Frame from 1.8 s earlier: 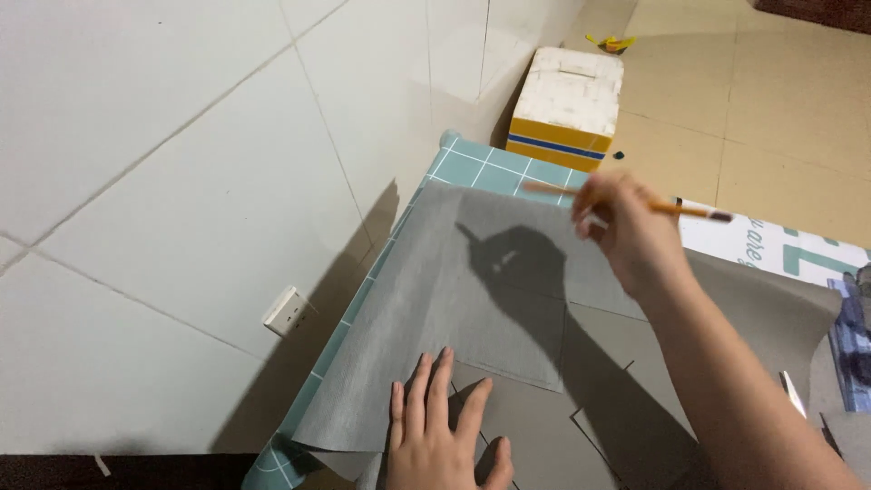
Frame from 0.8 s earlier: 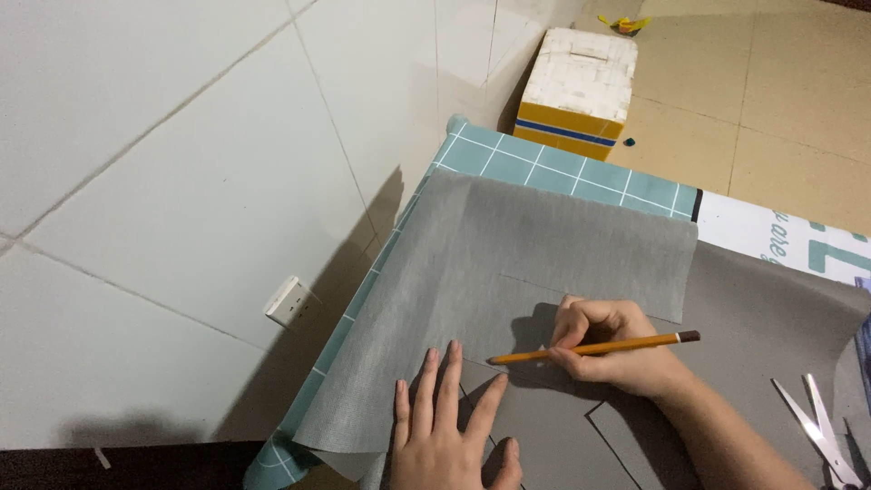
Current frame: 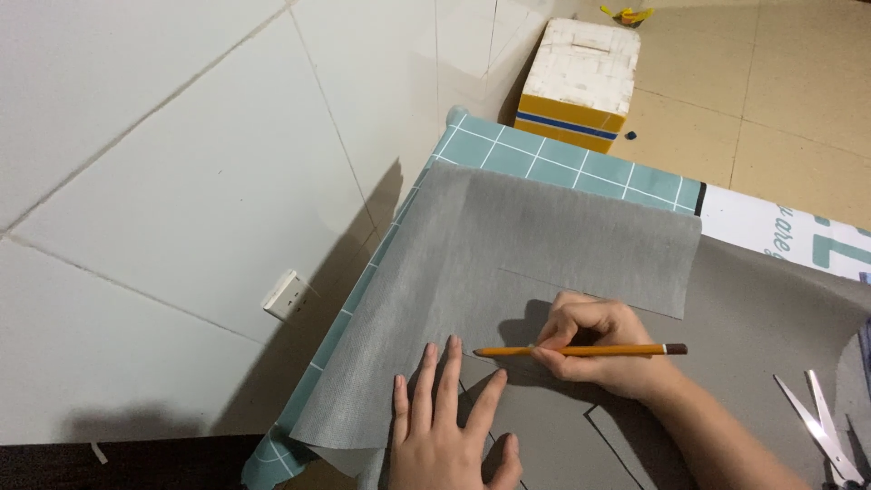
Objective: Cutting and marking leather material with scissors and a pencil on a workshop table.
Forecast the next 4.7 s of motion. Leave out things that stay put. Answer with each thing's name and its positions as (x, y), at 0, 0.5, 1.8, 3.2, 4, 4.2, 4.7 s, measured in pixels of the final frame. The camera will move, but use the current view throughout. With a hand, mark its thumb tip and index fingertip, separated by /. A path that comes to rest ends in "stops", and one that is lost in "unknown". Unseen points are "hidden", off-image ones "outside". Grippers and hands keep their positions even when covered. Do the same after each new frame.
orange pencil: (581, 351) (608, 324) (591, 306) (586, 304) (595, 276) (593, 277) (590, 285)
right hand: (534, 358)/(560, 363) (566, 326)/(575, 333) (553, 298)/(558, 300) (549, 298)/(557, 309) (565, 249)/(567, 288) (562, 250)/(558, 282) (560, 260)/(565, 294)

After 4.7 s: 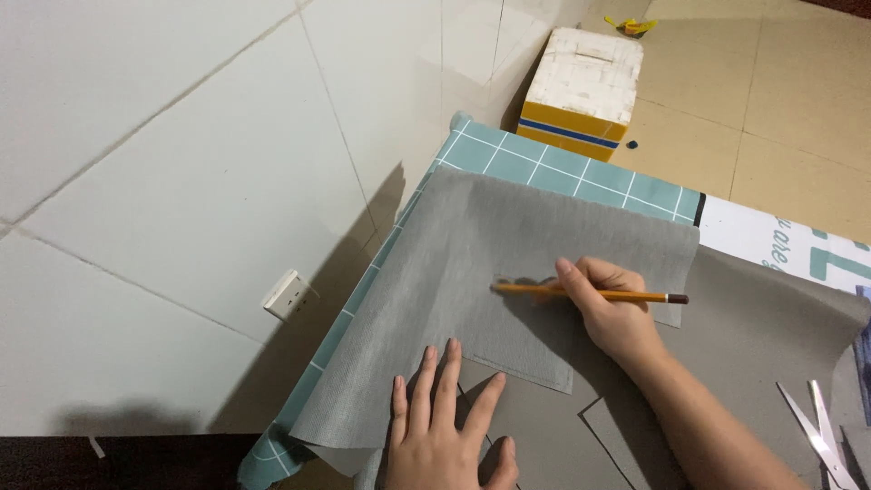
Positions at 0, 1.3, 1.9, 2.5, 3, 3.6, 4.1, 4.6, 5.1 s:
orange pencil: (589, 293) (580, 332) (584, 321) (616, 284) (863, 440) outside outside outside outside
orange-handled scissors: (833, 455) (833, 455) (833, 455) (833, 455) (833, 455) (833, 455) (833, 455) (833, 455) (836, 478)
large light grey leather sheet: (453, 275) (453, 275) (453, 275) (453, 275) (453, 275) (453, 275) (487, 252) (485, 256) (473, 265)
left hand: (510, 449)/(502, 376) (508, 448)/(502, 379) (510, 451)/(502, 378) (507, 450)/(503, 379) (484, 420)/(497, 417) (494, 394)/(510, 374) (496, 346)/(524, 339) (543, 341)/(521, 342) (551, 376)/(526, 321)
right hand: (560, 267)/(564, 302) (544, 304)/(532, 333) (549, 294)/(540, 320) (594, 247)/(583, 278) unknown

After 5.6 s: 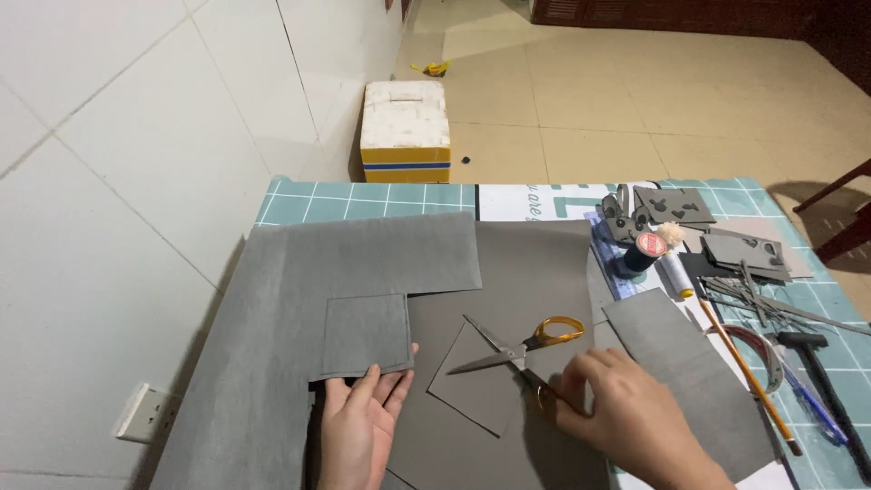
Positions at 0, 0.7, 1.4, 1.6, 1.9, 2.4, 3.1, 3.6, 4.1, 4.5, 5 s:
orange-handled scissors: (517, 357) (527, 368) (470, 302) (459, 291) (449, 288) (439, 286) (434, 288) (436, 289) (438, 291) (416, 288) (419, 289)
left hand: (371, 369)/(359, 331) (377, 350)/(363, 323) (373, 368)/(339, 352) (380, 375)/(345, 353) (398, 377)/(369, 362) (393, 384)/(355, 361) (402, 372)/(373, 363) (387, 379)/(349, 358) (384, 367)/(344, 351) (382, 363)/(345, 348) (385, 364)/(354, 347)
right hand: (551, 407)/(573, 406) (565, 410)/(581, 381) (477, 314)/(520, 318) (463, 302)/(501, 307) (453, 301)/(487, 294) (441, 295)/(478, 294) (438, 300)/(478, 292) (444, 297)/(480, 293) (452, 299)/(483, 293) (423, 295)/(458, 296) (432, 301)/(464, 290)

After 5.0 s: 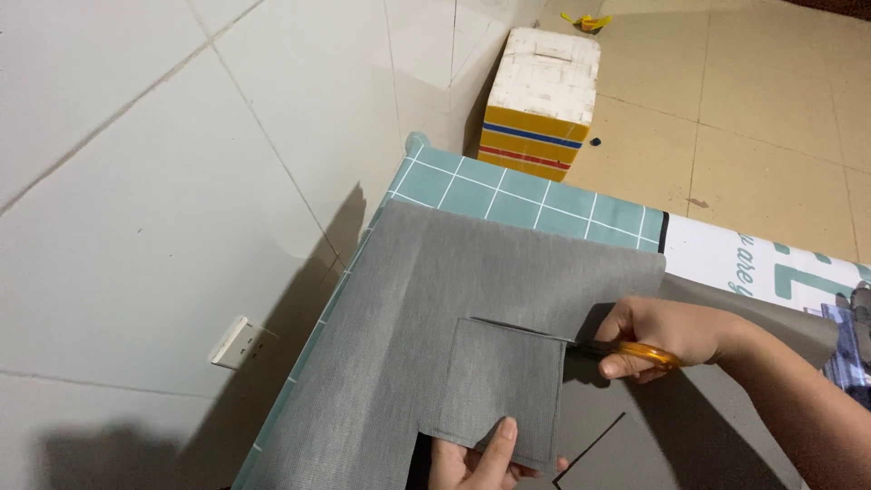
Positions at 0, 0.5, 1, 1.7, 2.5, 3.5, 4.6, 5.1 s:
orange-handled scissors: (574, 343) (556, 334) (537, 329) (539, 332) (601, 364) outside (465, 479) (465, 452)
left hand: (512, 428)/(473, 381) (516, 426)/(477, 387) (515, 425)/(477, 382) (509, 425)/(482, 382) (515, 481)/(518, 469) outside/(435, 444) outside/(433, 461) outside/(429, 468)
right hand: (599, 376)/(641, 371) (570, 356)/(611, 369) (552, 348)/(595, 356) (558, 357)/(595, 368) (549, 406)/(580, 410) outside (449, 483)/outside (459, 437)/outside

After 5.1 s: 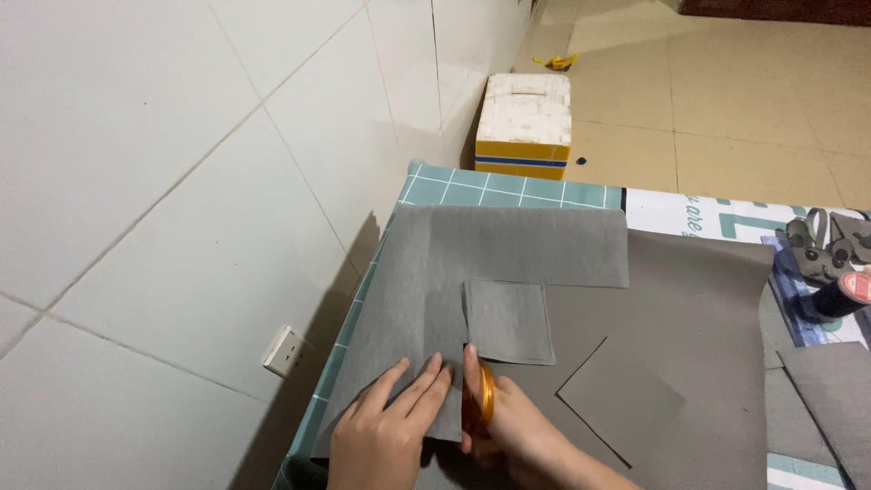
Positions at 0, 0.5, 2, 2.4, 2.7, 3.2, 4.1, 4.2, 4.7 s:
orange-handled scissors: (471, 351) (467, 325) (507, 337) (722, 317) (787, 346) (618, 354) (755, 371) (764, 380) (836, 406)
large light grey leather sheet: (423, 284) (423, 284) (423, 284) (423, 284) (423, 284) (423, 284) (434, 267) (426, 258) (404, 215)
light grey leather square with pencil outline: (509, 323) (509, 323) (509, 323) (506, 340) (540, 329) (603, 394) (660, 374) (661, 376) (712, 400)
left hand: (421, 398)/(447, 370) (417, 392)/(445, 367) (427, 425)/(427, 363) (518, 375)/(515, 335) (518, 341)/(520, 325) (521, 358)/(504, 339) (425, 303)/(388, 242) (411, 293)/(384, 241) (398, 239)/(369, 198)
right hand: (465, 339)/(470, 419) (467, 307)/(470, 378) (527, 330)/(527, 394) (711, 345)/(707, 397) (762, 376)/(761, 424) (617, 408)/(655, 357) (667, 384)/(718, 400) (671, 389)/(711, 395) (731, 415)/(783, 414)

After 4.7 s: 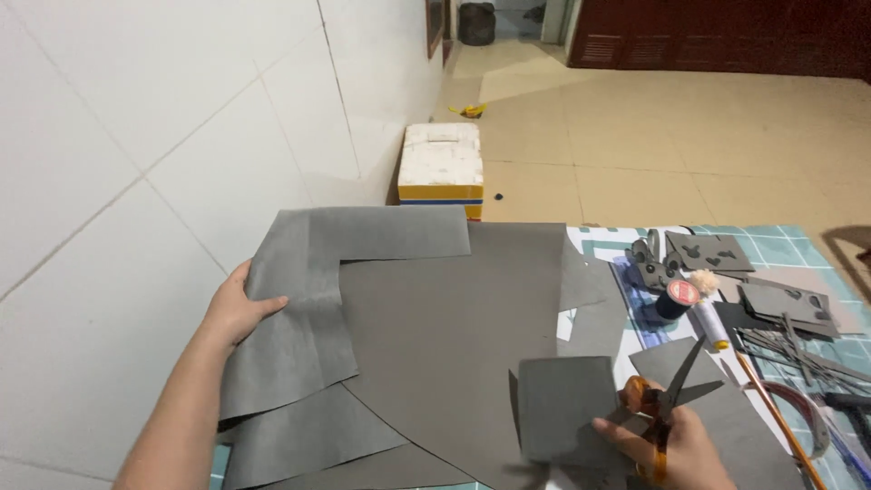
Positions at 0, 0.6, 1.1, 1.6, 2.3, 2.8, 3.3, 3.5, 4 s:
orange-handled scissors: (668, 399) (602, 296) (591, 284) (597, 284) (577, 283) (734, 357) (710, 401) (698, 399) (718, 401)
light grey leather square with pencil outline: (569, 411) (514, 300) (496, 319) (491, 315) (514, 319) (677, 388) (672, 399) stops
dark grey leather square: (508, 354) (508, 354) (508, 354) (508, 354) (508, 354) (677, 330) (690, 348) stops
dark grey leather sheet with curved edge: (456, 347) (456, 347) (456, 347) (456, 347) (456, 347) (456, 347) (457, 311) (460, 298) (469, 285)
left hand: (287, 298)/(259, 261) (453, 270)/(470, 276) (484, 313)/(482, 296) (465, 306)/(468, 293) (467, 335)/(469, 292) (545, 478)/(524, 371) (466, 414)/(484, 376) (451, 351)/(451, 345) (436, 347)/(425, 379)
right hand: (597, 421)/(634, 412) (536, 309)/(559, 306) (534, 314)/(551, 307) (544, 310)/(554, 308) (549, 318)/(567, 314) (724, 393)/(740, 376) (747, 459)/(761, 422) (714, 437)/(735, 400) (541, 383)/(554, 344)

